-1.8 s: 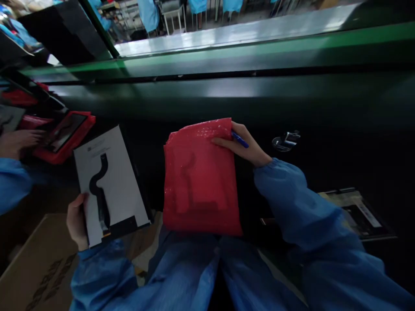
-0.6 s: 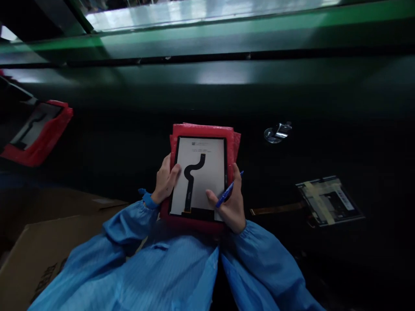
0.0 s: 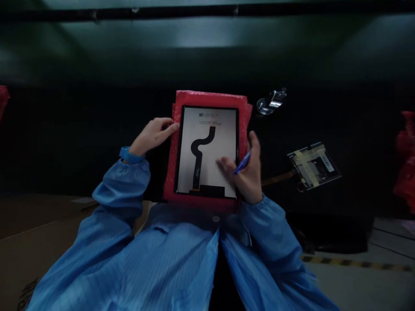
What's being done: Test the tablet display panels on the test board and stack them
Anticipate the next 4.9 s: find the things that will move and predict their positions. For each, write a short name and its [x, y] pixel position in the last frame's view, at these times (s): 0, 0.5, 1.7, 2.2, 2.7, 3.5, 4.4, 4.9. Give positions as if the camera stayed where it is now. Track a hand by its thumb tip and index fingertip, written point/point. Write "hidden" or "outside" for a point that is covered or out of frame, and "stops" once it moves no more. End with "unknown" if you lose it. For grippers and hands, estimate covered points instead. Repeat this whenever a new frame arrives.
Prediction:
blue pen: [243, 162] [242, 194] hidden hidden hidden [308, 188] [266, 185] [265, 187]
taped test board with orange flex cable: [314, 167] [314, 167] [314, 167] [314, 167] [314, 167] [298, 165] [302, 172] [302, 172]
left hand: [180, 122]/[176, 130] [201, 127]/[212, 120] [196, 127]/[205, 135] [197, 127]/[206, 130] [218, 124]/[214, 126] [213, 124]/[199, 138] [242, 169]/[237, 163] [241, 164]/[236, 161]
right hand: [225, 156]/[253, 129] [204, 171]/[216, 184] unknown

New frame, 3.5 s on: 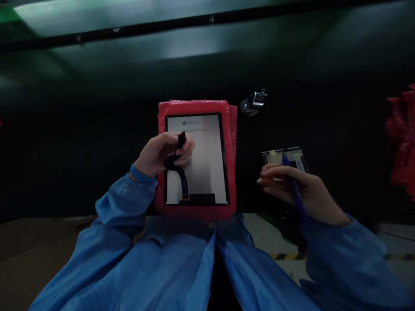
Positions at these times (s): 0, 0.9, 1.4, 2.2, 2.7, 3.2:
blue pen: [294, 188] [250, 190] [250, 192] [254, 190] [250, 188] [255, 186]
taped test board with orange flex cable: [285, 164] [287, 173] [288, 173] [273, 172] stops
left hand: [187, 135]/[179, 149] [225, 176]/[220, 170] [224, 170]/[220, 167] [217, 168]/[220, 175] stops
right hand: [265, 186]/[262, 179] [226, 172]/[223, 174] stops

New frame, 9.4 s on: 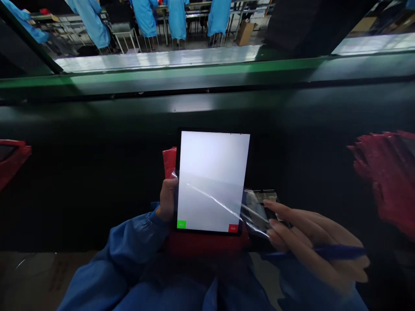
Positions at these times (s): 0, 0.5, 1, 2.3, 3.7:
tablet display panel with black flex cable: [211, 181] [215, 186] [213, 189] [213, 181] [210, 182]
blue pen: hidden hidden [242, 139] [236, 131] [292, 193]
clear protective film: hidden hidden [177, 155] [167, 147] hidden
left hand: [180, 179]/[181, 184] [185, 182]/[189, 188] [185, 178]/[189, 183] [180, 174]/[178, 167] [182, 179]/[184, 178]

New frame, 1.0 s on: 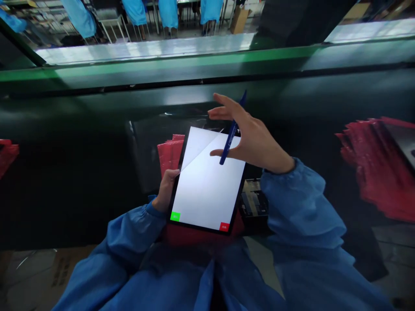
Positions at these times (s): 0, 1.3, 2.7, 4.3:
tablet display panel with black flex cable: [207, 180] [208, 172] [205, 173] [201, 170]
blue pen: [233, 128] [229, 122] [280, 176] [271, 195]
clear protective film: [170, 147] [161, 140] hidden hidden
left hand: [180, 170]/[184, 175] [176, 167]/[173, 160] [177, 171]/[179, 170] [170, 170]/[169, 172]
right hand: [210, 158]/[217, 90] [212, 116]/[208, 112] [221, 195]/[212, 174] [262, 181]/[257, 179]

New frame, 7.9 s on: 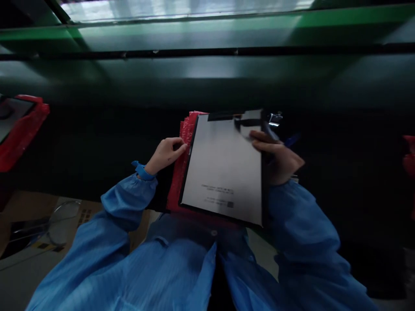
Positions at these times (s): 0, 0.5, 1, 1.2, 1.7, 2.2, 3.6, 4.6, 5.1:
tablet display panel with black flex cable: [226, 167] [215, 174] [215, 174] [215, 174] [215, 174] [210, 175] [132, 156] [135, 152] [135, 152]
blue pen: [290, 141] [316, 177] [302, 176] [290, 177] [296, 178] [300, 178] hidden [262, 207] [242, 201]
red bubble wrap sleeve: [182, 168] [182, 168] [182, 168] [182, 168] [182, 168] [209, 171] [140, 153] [136, 150] [136, 150]
taped test board with orange flex cable: [279, 189] [279, 189] [280, 193] [287, 190] [281, 190] [266, 190] [268, 190] [280, 192] [280, 192]
left hand: [189, 145]/[185, 151] [184, 141]/[179, 148] [263, 171]/[264, 172] [254, 169]/[256, 173] [247, 154]/[242, 158] [182, 151]/[176, 158] [115, 158]/[113, 164] [212, 150]/[208, 143] [209, 150]/[206, 148]
right hand: [253, 146]/[251, 145] [274, 167]/[294, 150] [273, 169]/[288, 166] [262, 169]/[277, 169] [265, 164]/[283, 170] [269, 164]/[287, 171] [263, 164]/[279, 166] [219, 177]/[226, 190] [207, 181]/[219, 194]

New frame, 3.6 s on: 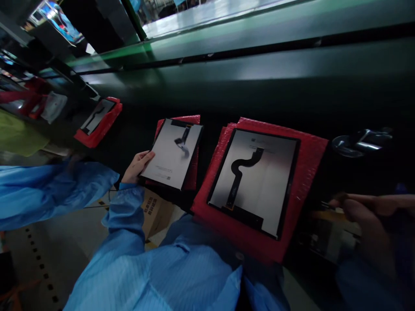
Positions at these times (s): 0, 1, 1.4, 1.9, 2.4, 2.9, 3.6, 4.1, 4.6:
blue pen: hidden [318, 257] [285, 235] [413, 299] [323, 212] [355, 222] [324, 210] [312, 211] [398, 251]
taped test board with orange flex cable: [334, 235] [359, 246] [359, 246] [359, 246] [359, 246] [355, 241] [372, 233] [371, 230] [333, 225]
left hand: [158, 152]/[155, 157] [254, 163]/[251, 154] [250, 163]/[247, 160] [251, 169]/[247, 165] [250, 168]/[251, 164] [267, 152]/[262, 163] [273, 183]/[268, 186] [268, 190]/[268, 195] [243, 147]/[226, 154]
right hand: [332, 198]/[365, 208] [258, 197]/[264, 215] [241, 197]/[254, 216] [354, 231]/[307, 216] [273, 205]/[298, 197] [299, 198]/[330, 207] [280, 190]/[308, 199] [272, 194]/[298, 201] [263, 201]/[268, 192]

